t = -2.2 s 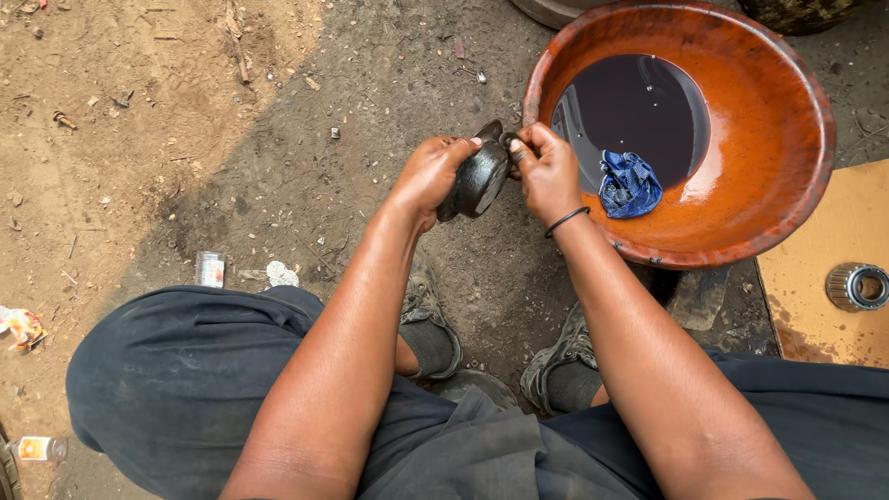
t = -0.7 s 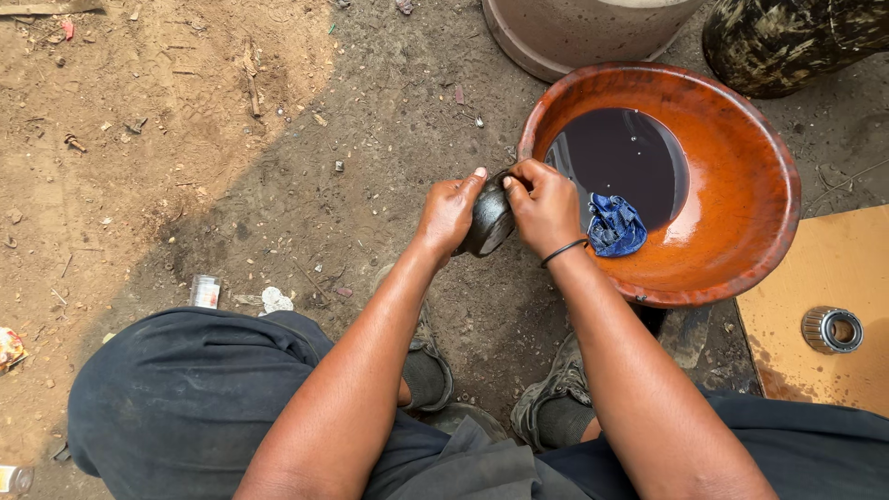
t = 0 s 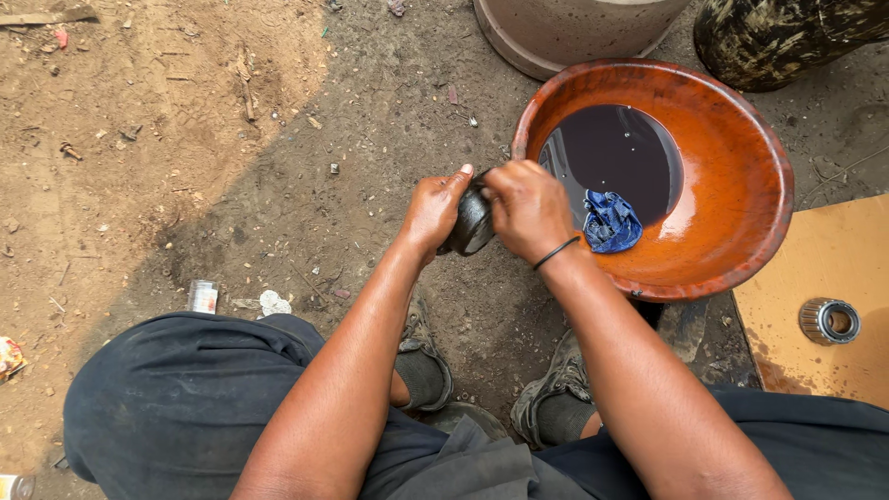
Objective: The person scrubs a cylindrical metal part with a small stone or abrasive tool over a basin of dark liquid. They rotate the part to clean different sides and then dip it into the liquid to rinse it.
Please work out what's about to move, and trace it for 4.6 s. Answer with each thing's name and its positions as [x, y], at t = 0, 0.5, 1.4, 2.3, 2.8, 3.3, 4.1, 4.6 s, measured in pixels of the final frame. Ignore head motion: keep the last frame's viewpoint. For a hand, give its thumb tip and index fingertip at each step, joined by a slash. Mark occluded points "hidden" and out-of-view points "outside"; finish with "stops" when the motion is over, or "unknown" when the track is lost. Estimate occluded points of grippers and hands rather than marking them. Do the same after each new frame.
dark metal flanged hub cap: [472, 218] [483, 219] [479, 204] [441, 182] [441, 172] stops
small dark abrasive piece: hidden hidden [518, 177] [473, 215] [459, 217] [476, 210] hidden hidden
left hand: [468, 169]/[471, 205] [469, 168]/[475, 206] [439, 155]/[461, 176] [379, 160]/[417, 155] [374, 154]/[412, 144] stops
right hand: [494, 191]/[491, 188] [506, 182]/[510, 180] [519, 177]/[534, 186] [475, 218]/[482, 228] [462, 220]/[469, 237] [476, 208]/[479, 222] [463, 213]/[468, 224] [476, 213]/[480, 225]

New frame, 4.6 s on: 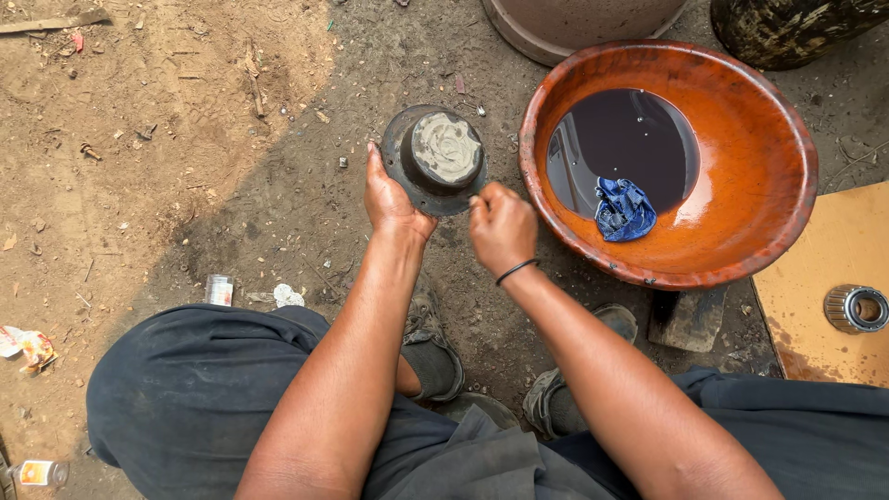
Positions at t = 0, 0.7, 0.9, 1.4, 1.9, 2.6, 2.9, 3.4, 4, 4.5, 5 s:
dark metal flanged hub cap: [436, 158] [440, 162] [438, 162] [448, 167] [442, 157] [451, 164] [488, 147] [509, 168] [509, 197] [513, 205] [521, 231]
orange plastic basin: [668, 164] [668, 164] [668, 164] [668, 164] [668, 164] [668, 164] [611, 144] [577, 163] [562, 182] [595, 211] [595, 211]
blue rag: [624, 208] [624, 208] [624, 208] [624, 208] [624, 208] [624, 208] [624, 208] [624, 208] [624, 208] [558, 224] [555, 237]
small dark abrasive piece: hidden [468, 205] [484, 195] [500, 180] [464, 228] hidden hidden hidden hidden hidden hidden
left hand: [366, 144]/[409, 127] [373, 138]/[409, 141] [368, 141]/[399, 152] [377, 134]/[407, 141] [369, 134]/[408, 135] [406, 127]/[431, 141] [474, 109]/[478, 127] [506, 132]/[507, 151] [511, 168]/[512, 184] [524, 178]/[520, 190] [526, 196]/[527, 217]
right hand: [474, 201]/[479, 213] [470, 210]/[484, 219] [489, 200]/[496, 218] [502, 180]/[510, 187] [469, 227]/[475, 229] [494, 204]/[503, 210] [510, 219]/[538, 210] [486, 258]/[488, 257] [460, 305]/[461, 290] [544, 260]/[551, 227] [582, 245]/[586, 230]

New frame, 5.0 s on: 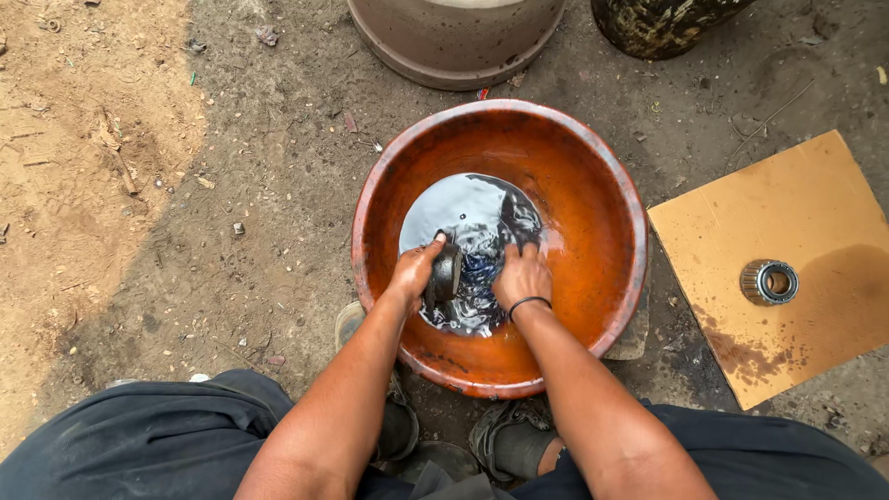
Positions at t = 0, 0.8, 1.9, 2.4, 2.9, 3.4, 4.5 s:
dark metal flanged hub cap: [443, 274] [441, 271] [446, 273] [504, 271] [491, 272] [474, 260] [454, 269]
blue rag: [479, 271] [478, 289] [457, 242] [516, 246] [502, 246] [505, 285] [480, 268]
left hand: [440, 239]/[447, 256] [423, 232]/[437, 245] [443, 216]/[449, 248] [495, 240]/[485, 263] [494, 236]/[478, 267] [452, 225]/[453, 260] [436, 233]/[447, 249]
right hand: [506, 275]/[508, 257] [484, 279]/[489, 282] [460, 257]/[462, 224] [517, 232]/[519, 226] [505, 236]/[498, 233] [502, 259]/[500, 258] [483, 243]/[480, 234]

